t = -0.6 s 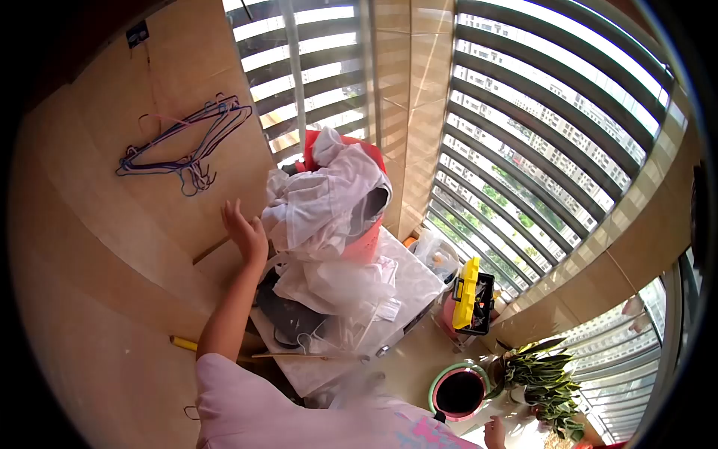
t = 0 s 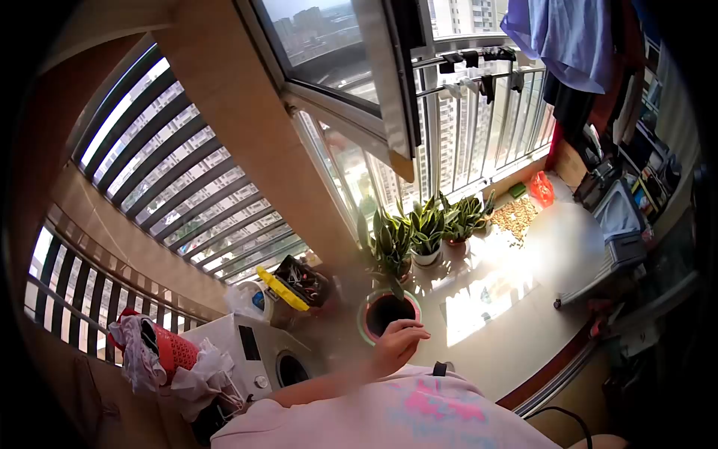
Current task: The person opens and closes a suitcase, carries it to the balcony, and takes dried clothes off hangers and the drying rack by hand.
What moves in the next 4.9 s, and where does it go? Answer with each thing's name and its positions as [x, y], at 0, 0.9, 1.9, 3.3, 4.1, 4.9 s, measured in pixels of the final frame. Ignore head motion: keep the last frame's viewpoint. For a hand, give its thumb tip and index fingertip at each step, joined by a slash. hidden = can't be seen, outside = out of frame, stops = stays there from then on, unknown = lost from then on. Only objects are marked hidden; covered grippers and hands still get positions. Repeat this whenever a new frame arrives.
lavender garment on hanger: [561, 39] [561, 39] outside [581, 111] [607, 136] [580, 86]
plain black garment on hanger: [570, 107] [570, 107] [571, 16] [600, 138] [603, 125] [532, 89]
pink polo shirt on hanger: [611, 84] [611, 84] [611, 84] [611, 84] [611, 84] [596, 10]
left hand: [417, 342]/[428, 336] [584, 261]/[592, 261] unknown

